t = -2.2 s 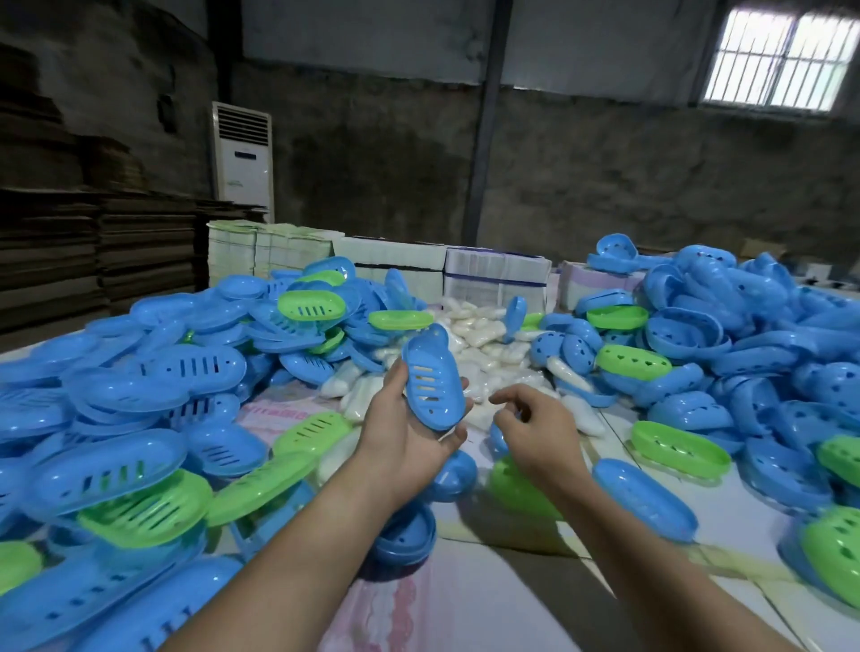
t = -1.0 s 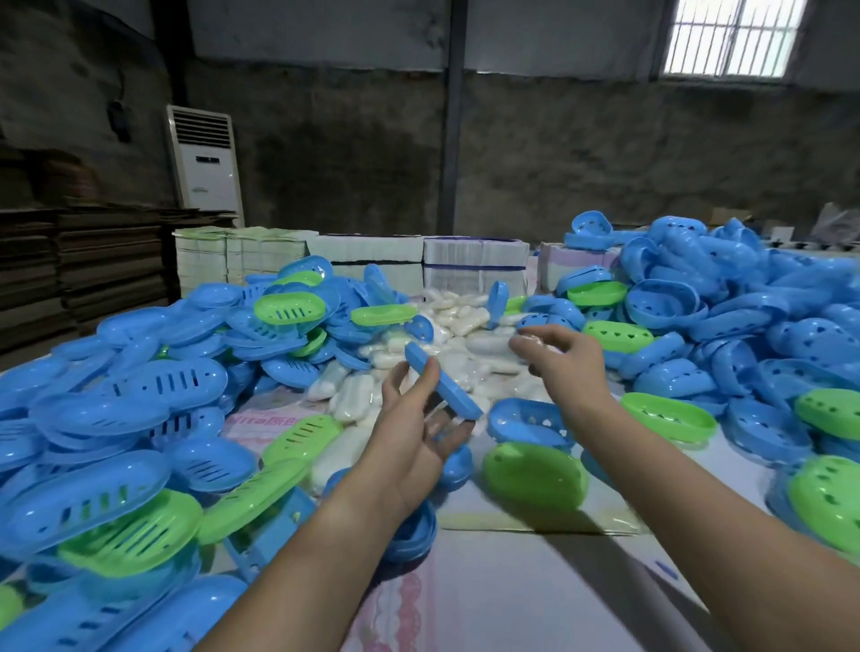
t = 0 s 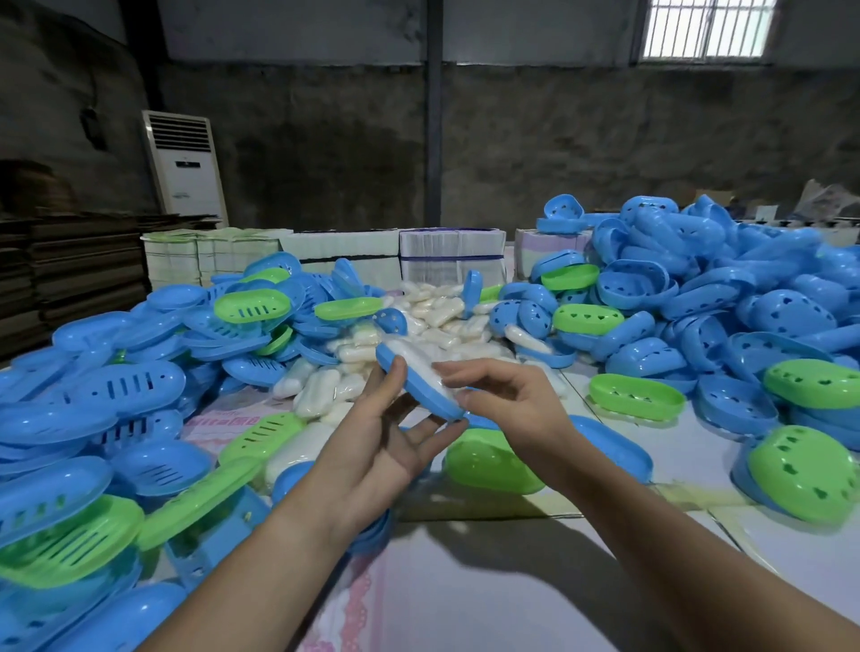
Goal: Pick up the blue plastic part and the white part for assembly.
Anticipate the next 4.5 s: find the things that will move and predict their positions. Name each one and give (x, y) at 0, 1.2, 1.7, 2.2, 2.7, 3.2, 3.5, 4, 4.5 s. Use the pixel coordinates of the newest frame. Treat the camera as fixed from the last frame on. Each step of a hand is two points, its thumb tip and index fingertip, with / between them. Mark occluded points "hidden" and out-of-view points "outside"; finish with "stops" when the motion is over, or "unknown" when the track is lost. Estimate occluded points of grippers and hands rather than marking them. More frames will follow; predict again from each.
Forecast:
blue slotted soap dish tray: (418, 384) (422, 389) (416, 391) (423, 387) (440, 408) (433, 397) (424, 392) stops
white wrapped soap bar: (422, 368) (430, 375) (438, 384) (447, 393) (457, 403) hidden hidden hidden hidden
blue perforated soap dish lid: (482, 421) (492, 413) (451, 387) (453, 382) (468, 378) (453, 389) (447, 384) stops
left hand: (412, 363)/(431, 353) (418, 367)/(429, 356) (420, 372)/(412, 347) (441, 380)/(437, 342) (452, 385)/(457, 351) (444, 382)/(445, 348) (437, 379)/(428, 340) (438, 380)/(421, 337) (443, 383)/(426, 338)
right hand: (455, 399)/(444, 383) (513, 408)/(493, 382) (445, 379)/(437, 342) (455, 386)/(449, 341) (471, 370)/(455, 336) (456, 382)/(449, 337) (453, 381)/(450, 338) (454, 387)/(448, 345) (454, 388)/(446, 344)

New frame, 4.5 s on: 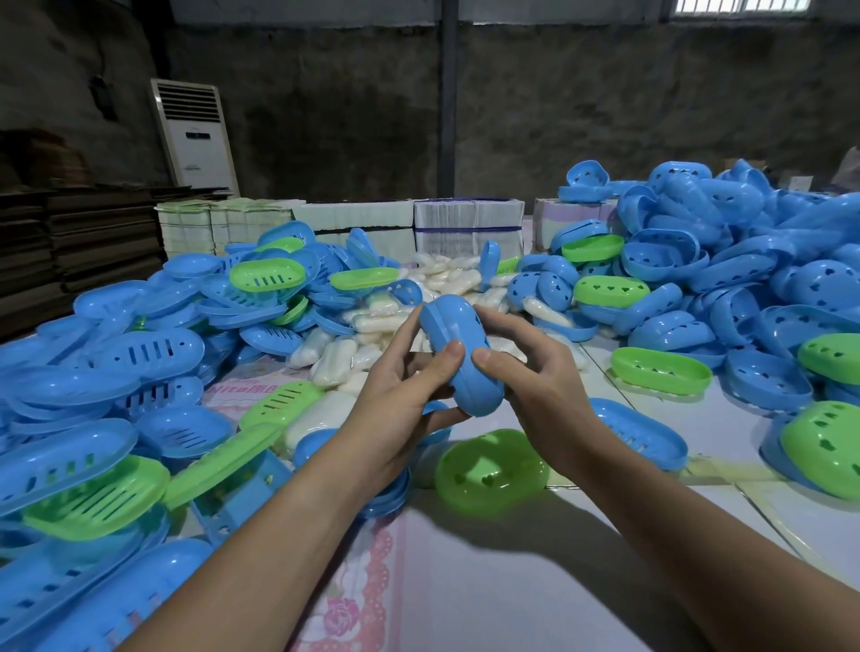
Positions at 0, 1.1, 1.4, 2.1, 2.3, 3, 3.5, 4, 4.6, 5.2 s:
left hand: (467, 350)/(447, 306) (470, 349)/(461, 306) (466, 339)/(465, 315) (455, 337)/(468, 333) (453, 338)/(463, 323) (458, 343)/(460, 312) (468, 347)/(463, 308) (469, 348)/(469, 312) (465, 346)/(454, 306) (455, 346)/(455, 313)

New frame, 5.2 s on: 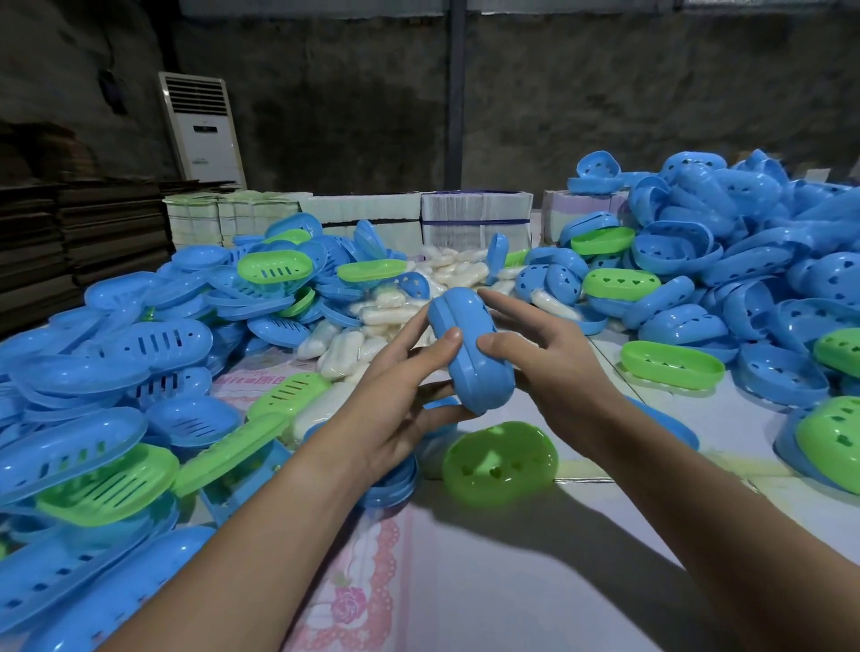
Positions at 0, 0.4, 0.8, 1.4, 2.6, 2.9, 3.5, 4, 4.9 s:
left hand: (464, 336)/(464, 304) (466, 336)/(464, 300) (471, 336)/(471, 297) (478, 334)/(470, 290) (460, 329)/(467, 307) (462, 332)/(469, 304) (463, 340)/(465, 302) (476, 337)/(465, 294) (483, 339)/(464, 275)

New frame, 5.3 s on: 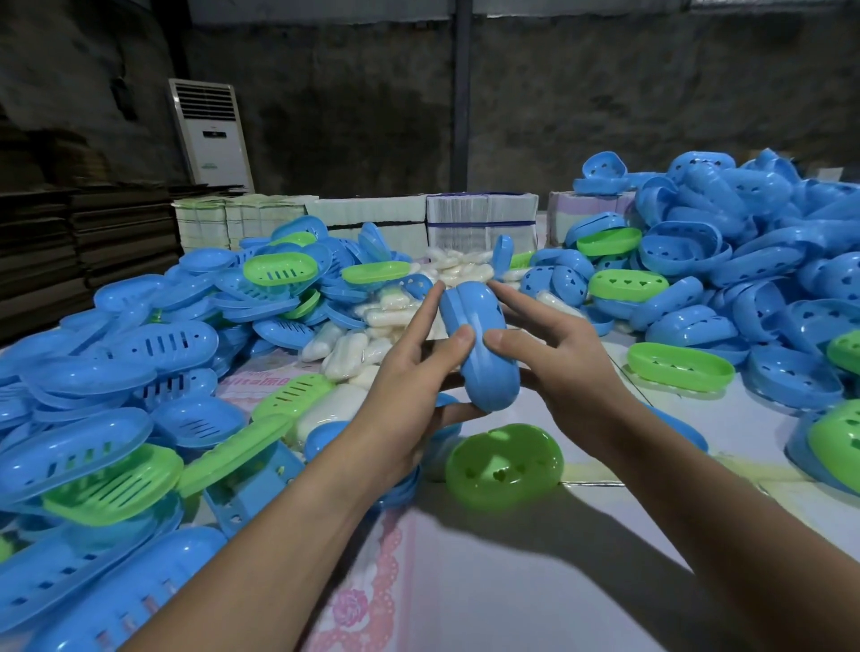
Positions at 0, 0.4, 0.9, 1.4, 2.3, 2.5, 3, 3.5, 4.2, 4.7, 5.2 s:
blue perforated soap dish lid: (488, 344) (491, 349) (493, 349) (495, 347) (491, 355) (490, 360) (491, 353) (497, 360) (505, 344) (494, 356) (489, 356)
left hand: (472, 332)/(451, 280) (476, 336)/(455, 281) (478, 336)/(458, 280) (475, 332)/(459, 280) (475, 334)/(463, 293) (479, 340)/(467, 302) (488, 376)/(461, 301) (484, 380)/(468, 308) (477, 363)/(466, 300) (479, 375)/(469, 305) (478, 370)/(463, 304)
right hand: (489, 338)/(483, 284) (490, 340)/(483, 289) (492, 339)/(484, 286) (493, 336)/(485, 284) (480, 340)/(472, 298) (485, 344)/(474, 301) (485, 336)/(479, 293) (488, 350)/(474, 302) (499, 322)/(478, 296) (485, 343)/(474, 301) (479, 347)/(472, 302)

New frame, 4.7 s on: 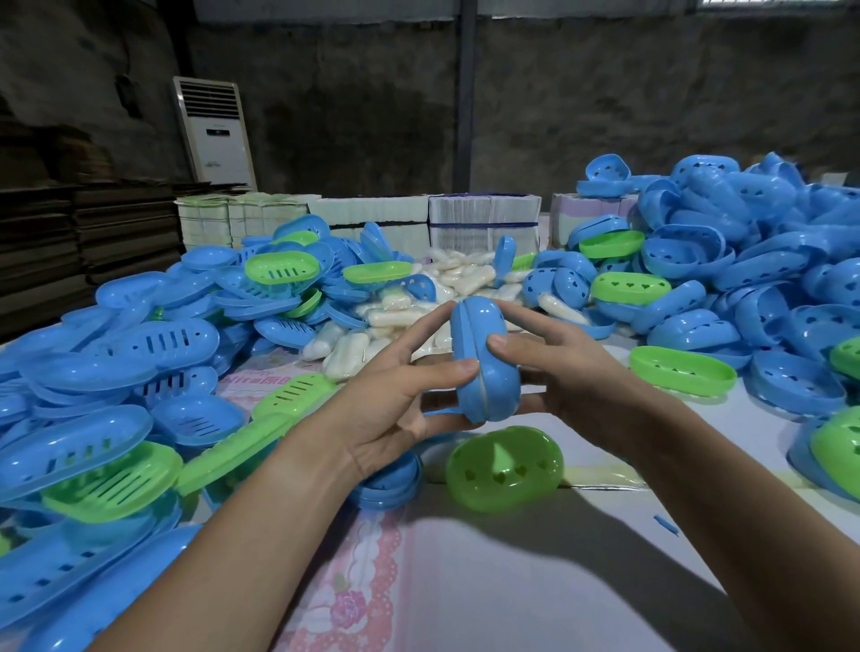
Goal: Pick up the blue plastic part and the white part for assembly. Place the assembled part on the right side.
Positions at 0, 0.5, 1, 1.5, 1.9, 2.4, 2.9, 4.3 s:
blue slotted soap dish tray: (472, 362) (470, 360) (465, 348) (478, 335) (487, 339) (621, 336) hidden hidden
blue perforated soap dish lid: (496, 358) (491, 357) (485, 346) (499, 334) (507, 336) (650, 336) hidden hidden
left hand: (480, 376)/(471, 306) (480, 371)/(465, 305) (490, 366)/(459, 295) (488, 376)/(468, 296) (489, 374)/(471, 296) (516, 390)/(517, 326) unknown
right hand: (487, 344)/(476, 302) (481, 349)/(474, 303) (484, 336)/(479, 297) (498, 325)/(488, 288) (500, 326)/(494, 287) (652, 325)/(637, 291) unknown

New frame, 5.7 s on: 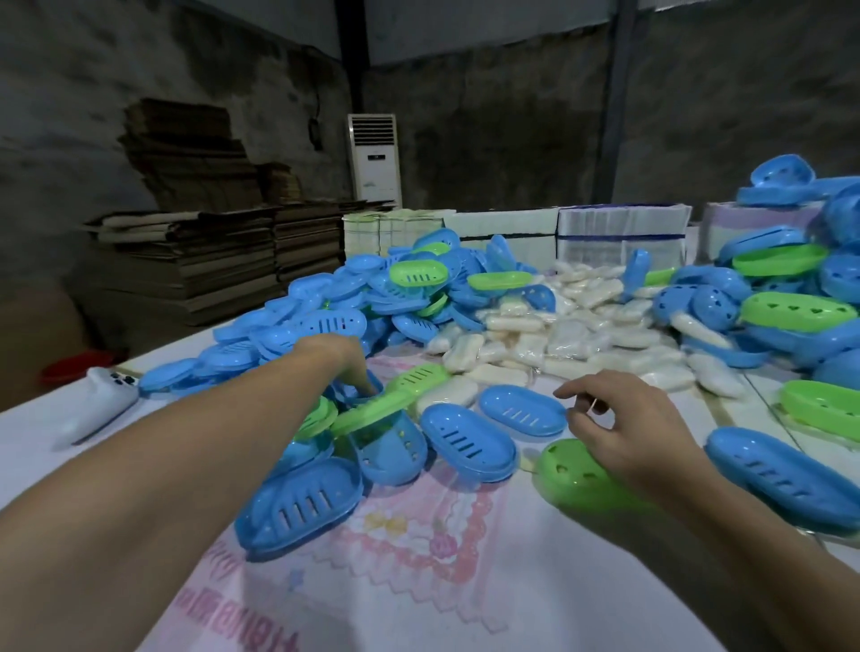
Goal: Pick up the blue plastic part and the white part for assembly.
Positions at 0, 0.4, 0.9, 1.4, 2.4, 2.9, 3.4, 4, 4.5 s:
blue slotted soap dish tray: (357, 382) (394, 346) (530, 363) (543, 353) (563, 366) (558, 349) (544, 334) (550, 345) (554, 349)
white wrapped soap bar: hidden hidden hidden (613, 363) (623, 354) (566, 337) (551, 320) (558, 332) (562, 336)
blue oval soap dish half: (783, 477) (783, 477) (783, 477) (783, 477) (783, 477) (783, 477) (783, 477) (707, 404) (697, 402)
left hand: (377, 390)/(349, 351) (389, 334)/(400, 327) (498, 318)/(547, 340) (532, 314)/(543, 321) (566, 335)/(572, 352) (554, 331)/(569, 328) (523, 304)/(561, 314) (533, 310)/(570, 322) (537, 313)/(573, 325)
right hand: (572, 414)/(553, 400) (580, 408)/(561, 395) (629, 399)/(615, 381) (614, 371)/(632, 340) (655, 336)/(646, 361) (595, 339)/(564, 343) (695, 384)/(706, 342) (662, 433)/(682, 349) (671, 381)/(694, 355)

